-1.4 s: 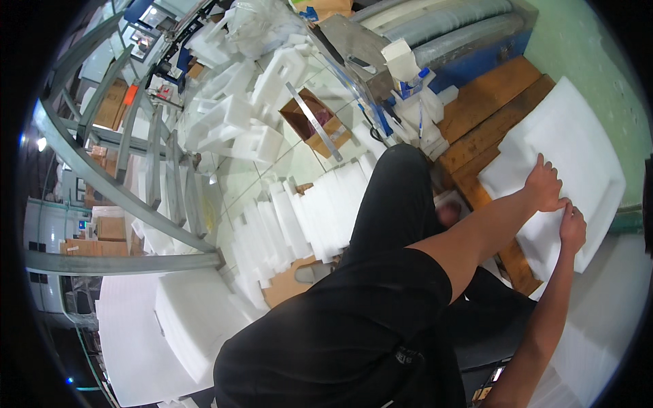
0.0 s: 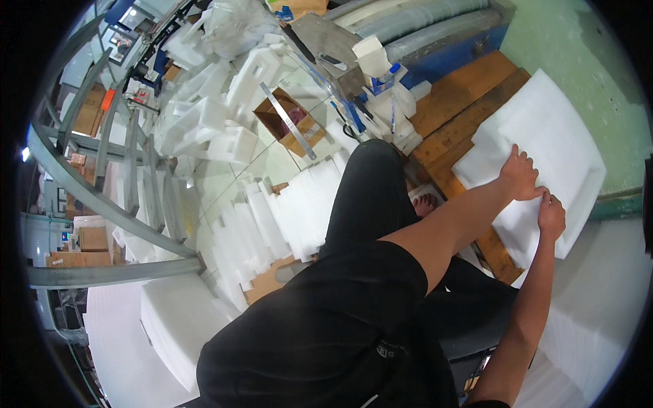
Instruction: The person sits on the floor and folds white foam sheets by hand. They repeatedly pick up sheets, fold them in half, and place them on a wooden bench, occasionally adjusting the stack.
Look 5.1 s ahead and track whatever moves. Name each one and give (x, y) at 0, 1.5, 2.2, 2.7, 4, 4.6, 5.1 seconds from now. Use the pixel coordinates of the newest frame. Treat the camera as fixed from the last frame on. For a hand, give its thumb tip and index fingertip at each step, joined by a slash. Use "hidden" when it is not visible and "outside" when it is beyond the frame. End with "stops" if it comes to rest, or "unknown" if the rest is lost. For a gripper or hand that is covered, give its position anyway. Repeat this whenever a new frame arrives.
left hand: (541, 191)/(528, 174) (530, 172)/(520, 158) (530, 185)/(521, 167) (542, 189)/(527, 173) stops
right hand: (545, 190)/(549, 196) (535, 183)/(532, 190) (535, 186)/(539, 197) (544, 188)/(548, 196) stops

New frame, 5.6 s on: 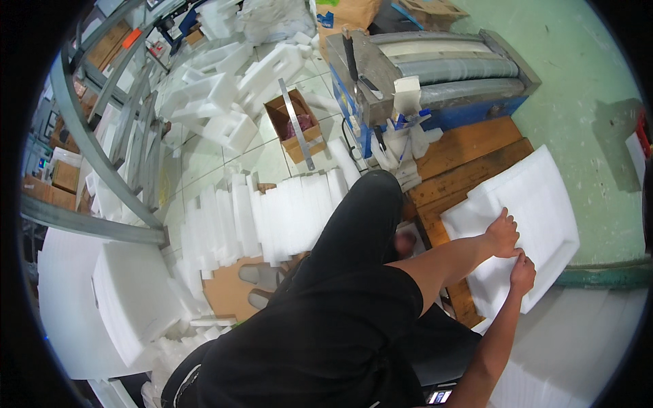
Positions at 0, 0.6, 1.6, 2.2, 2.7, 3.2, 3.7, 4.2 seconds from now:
white foam tray: (527, 214) (527, 215) (526, 217) (531, 219) (531, 229) stops
left hand: (519, 252)/(507, 237) (519, 253)/(508, 237) (519, 253)/(508, 238) (417, 225)/(428, 202) (329, 236)/(318, 197) (248, 255)/(223, 224) (225, 272)/(209, 258) (334, 194)/(328, 162)
right hand: (522, 251)/(523, 257) (521, 251)/(524, 258) (521, 252)/(524, 258) (536, 254)/(535, 257) (480, 238)/(485, 230) (371, 240)/(378, 225) (307, 238)/(308, 228) (529, 214)/(541, 212)

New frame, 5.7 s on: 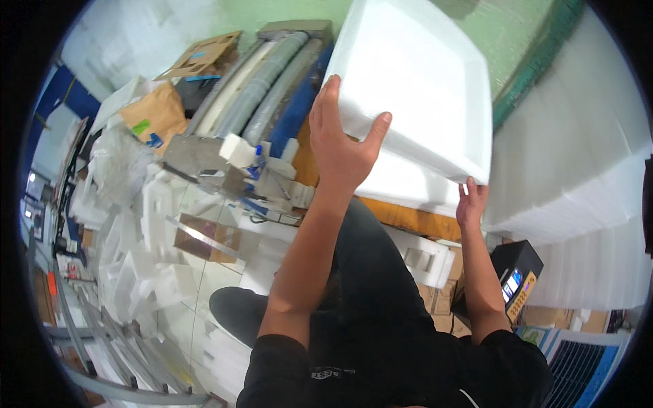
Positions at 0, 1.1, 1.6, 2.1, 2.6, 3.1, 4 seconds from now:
white foam tray: (413, 87) (123, 189) (95, 320) (101, 353) (81, 348) (125, 346) (174, 369)
left hand: (380, 118)/(336, 79) (156, 343)/(127, 329) outside outside outside unknown
right hand: (469, 178)/(477, 169) (365, 150)/(381, 108) (213, 253)/(212, 163) (177, 275)/(172, 202) (184, 290)/(172, 216) (255, 335)/(245, 329) outside

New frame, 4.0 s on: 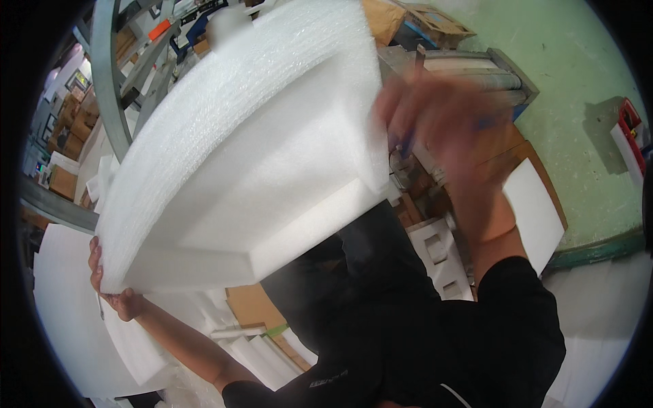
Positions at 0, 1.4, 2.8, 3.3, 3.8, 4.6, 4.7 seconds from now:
white foam tray: (260, 163) (230, 154) (244, 199) (228, 177) (255, 168) (273, 171) (271, 172)
left hand: (125, 292)/(99, 265) (110, 273)/(102, 236) (91, 269)/(100, 252) (93, 283)/(92, 254) (86, 284)/(86, 259) (94, 308)/(94, 287) (95, 306)/(94, 286)
right hand: (440, 207)/(394, 169) (316, 68)/(281, 19) unknown

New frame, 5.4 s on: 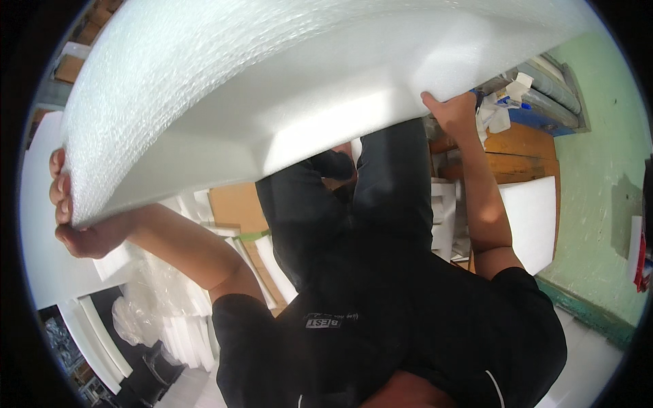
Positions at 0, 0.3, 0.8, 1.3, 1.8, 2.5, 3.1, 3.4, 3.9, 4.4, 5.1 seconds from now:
white foam tray: (306, 76) (280, 69) (293, 74) (295, 55) (301, 35) (205, 48) (211, 35) (222, 41) (224, 43) (242, 46) (248, 56)
left hand: (65, 233)/(68, 202) (89, 230)/(54, 164) (241, 144)/(228, 151) (239, 159)/(209, 126) unknown
right hand: (423, 95)/(434, 94) (423, 85)/(435, 77) (426, 88)/(439, 80) stops

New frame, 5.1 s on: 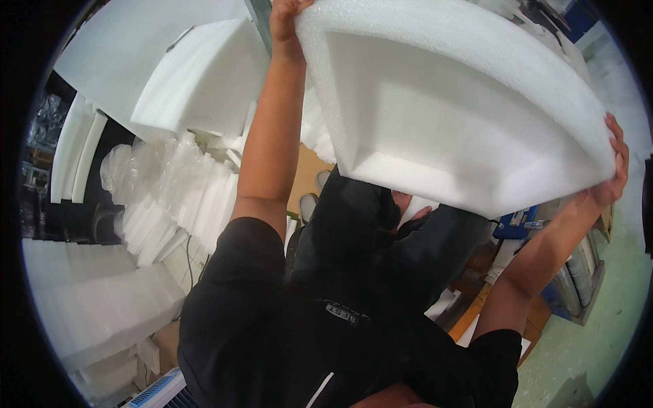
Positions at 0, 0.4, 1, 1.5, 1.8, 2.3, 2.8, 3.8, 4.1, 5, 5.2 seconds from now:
white foam tray: (449, 107) (454, 111) (439, 115) (446, 104) (450, 104) (447, 105) (486, 89) (485, 90) (472, 103) (335, 63) (299, 31)
left hand: outside (338, 6)/(353, 2) (334, 1)/outside outside outside outside (313, 81)/(319, 7) (321, 61)/(302, 1) (375, 151)/(379, 108) (280, 173)/(301, 157) (272, 136)/(293, 124)
right hand: (616, 161)/(609, 136) (614, 175)/(613, 150) (614, 184)/(617, 157) (620, 167)/(618, 145) (624, 167)/(619, 147) (621, 156)/(616, 139) (612, 199)/(613, 160) (586, 177)/(599, 164) (505, 227)/(512, 213) (517, 213)/(495, 150) (458, 213)/(447, 180)

